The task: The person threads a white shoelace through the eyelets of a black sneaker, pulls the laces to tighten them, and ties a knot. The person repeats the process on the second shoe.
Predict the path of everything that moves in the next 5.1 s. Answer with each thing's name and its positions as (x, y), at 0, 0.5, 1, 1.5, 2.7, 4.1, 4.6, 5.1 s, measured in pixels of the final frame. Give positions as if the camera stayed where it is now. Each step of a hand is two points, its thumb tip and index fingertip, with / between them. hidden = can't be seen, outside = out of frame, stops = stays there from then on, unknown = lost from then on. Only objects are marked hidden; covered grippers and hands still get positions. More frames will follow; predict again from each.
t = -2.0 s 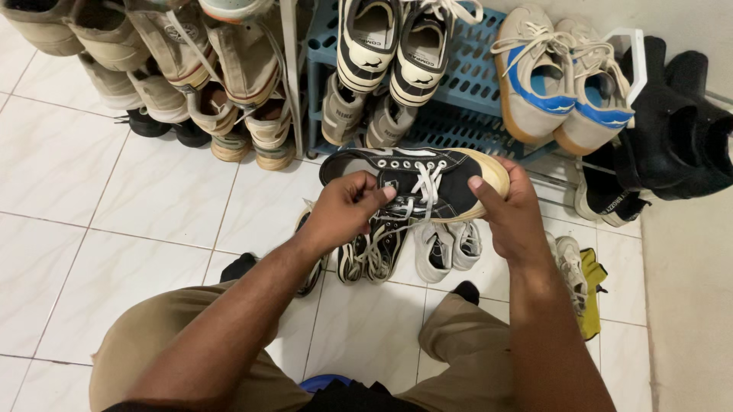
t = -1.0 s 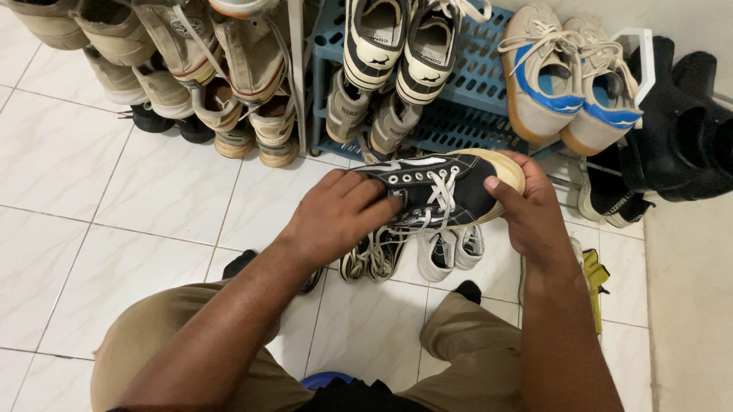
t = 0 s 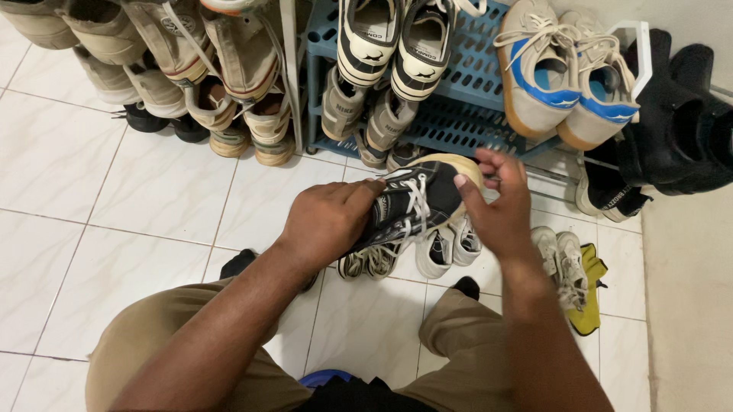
black sneaker with cream sole: (399, 206) (389, 204) (367, 186) (367, 184) (378, 214) (374, 223) (376, 227) (372, 222)
white shoelace: (416, 204) (412, 201) (439, 166) (482, 148) (397, 211) (385, 225) (393, 217) (375, 240)
left hand: (363, 206)/(378, 184) (362, 204)/(375, 182) (337, 179)/(344, 160) (335, 177)/(342, 157) (363, 199)/(373, 186) (373, 216)/(376, 203) (369, 223)/(376, 211) (367, 216)/(374, 208)
right hand: (460, 179)/(477, 154) (423, 205)/(426, 207) (533, 173)/(522, 170) (610, 174)/(600, 158) (392, 232)/(396, 221) (394, 224)/(386, 195) (409, 201)/(413, 193) (379, 237)/(383, 228)

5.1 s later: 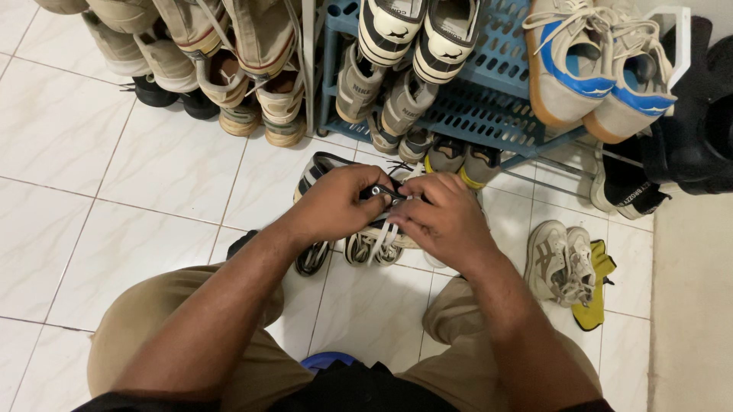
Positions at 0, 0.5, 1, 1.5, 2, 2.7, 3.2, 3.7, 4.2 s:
black sneaker with cream sole: (387, 208) (383, 208) (381, 206) (384, 213) (387, 224) (388, 228) (382, 206) (372, 178) (373, 166)
white shoelace: (389, 227) (386, 217) (393, 217) (401, 215) (408, 220) (402, 234) (403, 211) (387, 187) (391, 160)
left hand: (382, 202)/(389, 194) (383, 193)/(387, 194) (378, 191)/(383, 190) (387, 200)/(390, 198) (386, 216)/(392, 208) (389, 223)/(397, 212) (385, 204)/(390, 195) (372, 175)/(372, 167) (372, 168)/(371, 160)
right hand: (394, 224)/(399, 215) (387, 234)/(387, 220) (396, 219)/(393, 213) (413, 202)/(411, 191) (416, 202)/(410, 196) (409, 213)/(406, 211) (397, 226)/(397, 183) (388, 250)/(393, 246) (390, 218)/(405, 208)

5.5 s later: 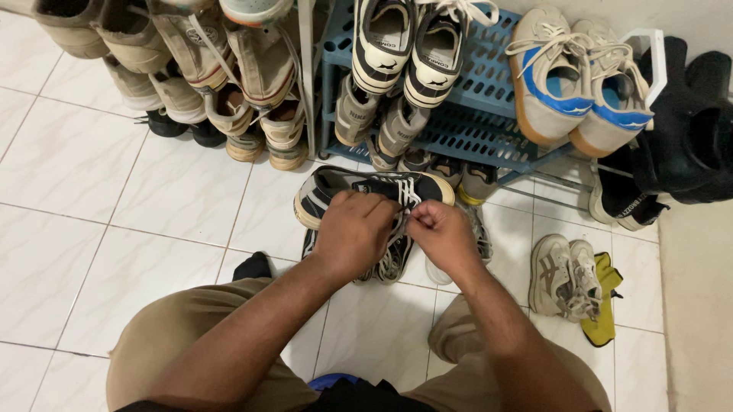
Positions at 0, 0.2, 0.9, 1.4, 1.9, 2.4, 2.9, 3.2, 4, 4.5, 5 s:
black sneaker with cream sole: (376, 192) (378, 193) (384, 208) (337, 213) (400, 253) (398, 246) (403, 256) (394, 231) (409, 256) (412, 262) (397, 245)
white shoelace: (407, 195) (410, 205) (409, 194) (465, 175) (423, 190) (414, 187) (412, 154) (422, 177) (416, 210) (415, 203) (420, 211)
left hand: (388, 222)/(393, 213) (391, 226)/(401, 212) (362, 198)/(369, 182) (323, 208)/(322, 209) (390, 251)/(407, 234) (391, 246)/(408, 222) (389, 253)/(409, 233) (390, 223)/(405, 187) (394, 258)/(424, 236) (395, 268)/(421, 248) (398, 225)/(397, 221)
right hand: (410, 223)/(412, 221) (425, 213)/(420, 216) (429, 210)/(424, 216) (495, 178)/(482, 152) (454, 206)/(459, 139) (447, 211)/(452, 143) (446, 202)/(449, 148) (435, 209)/(435, 176) (412, 211)/(423, 217) (420, 206)/(409, 202) (434, 194)/(430, 198)

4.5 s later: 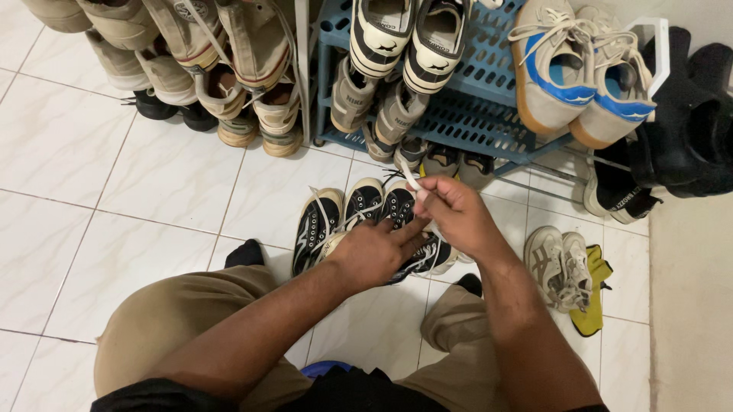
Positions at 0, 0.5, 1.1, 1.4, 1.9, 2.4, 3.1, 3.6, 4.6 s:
black sneaker with cream sole: (412, 252) (397, 234) (396, 235) (397, 230) (397, 225) (397, 224) (395, 227) (396, 229) (392, 232)
white shoelace: (417, 192) (422, 200) (421, 197) (420, 195) (420, 190) (420, 189) (420, 198) (422, 201) (420, 218)
left hand: (395, 258)/(421, 239) (399, 214)/(398, 210) (391, 193)/(387, 203) (391, 189)/(389, 199) (386, 185)/(388, 199) (386, 185)/(387, 199) (395, 193)/(395, 190) (399, 203)/(398, 199) (399, 215)/(399, 210)
right hand: (422, 195)/(410, 192) (437, 183)/(432, 187) (434, 197)/(422, 181) (418, 200)/(416, 193) (416, 199)/(418, 195) (421, 196)/(425, 194) (409, 205)/(412, 199) (412, 207)/(414, 193) (492, 161)/(484, 159)

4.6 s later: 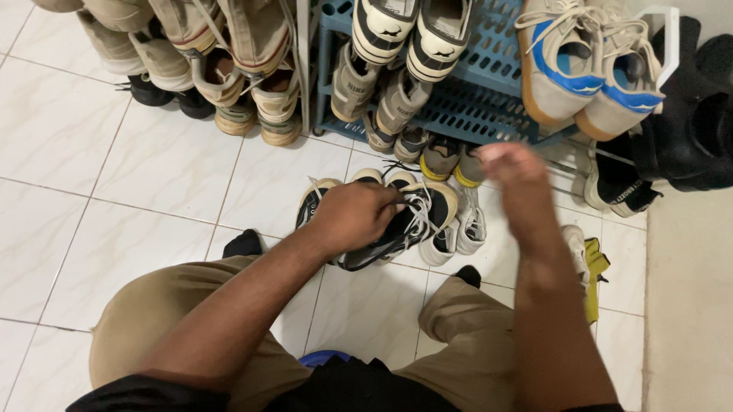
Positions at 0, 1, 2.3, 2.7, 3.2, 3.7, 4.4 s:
white shoelace: (420, 212) (427, 193) (418, 215) (419, 217) (413, 216) (417, 211) (440, 178)
left hand: (399, 208)/(399, 203) (394, 189)/(394, 183) (393, 209)/(396, 203) (392, 210)/(396, 202) (391, 210)/(396, 202) (387, 210)/(390, 204) (388, 198)/(391, 190)
right hand: (494, 156)/(486, 154) (467, 193)/(474, 186) (439, 205)/(421, 194) (448, 213)/(416, 203) (430, 198)/(425, 195) (464, 183)/(457, 157) (529, 139)/(523, 139)

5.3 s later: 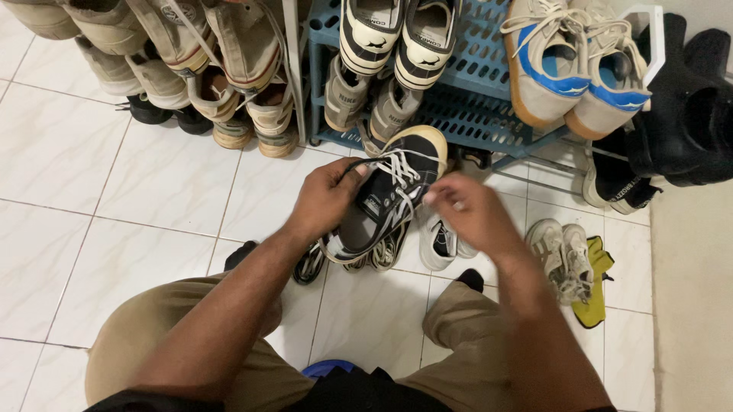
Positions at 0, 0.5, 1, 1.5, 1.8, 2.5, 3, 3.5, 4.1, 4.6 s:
black sneaker with cream sole: (381, 197) (371, 199) (337, 210) (312, 220) (325, 212) (385, 233) (385, 238) stops
white shoelace: (403, 183) (417, 183) (447, 182) (432, 209) (427, 217) (404, 198) (398, 201) stops
left hand: (362, 171)/(367, 171) (356, 168)/(357, 167) (336, 178)/(331, 184) (300, 195)/(298, 194) (319, 187)/(317, 189) (381, 196)/(379, 200) (387, 198)/(383, 207) stops
right hand: (428, 199)/(430, 192) (462, 184)/(460, 190) (545, 154)/(541, 139) (570, 159)/(565, 130) (531, 170)/(516, 161) (421, 210)/(412, 212) (417, 213)/(407, 217) (411, 217)/(402, 220) stops

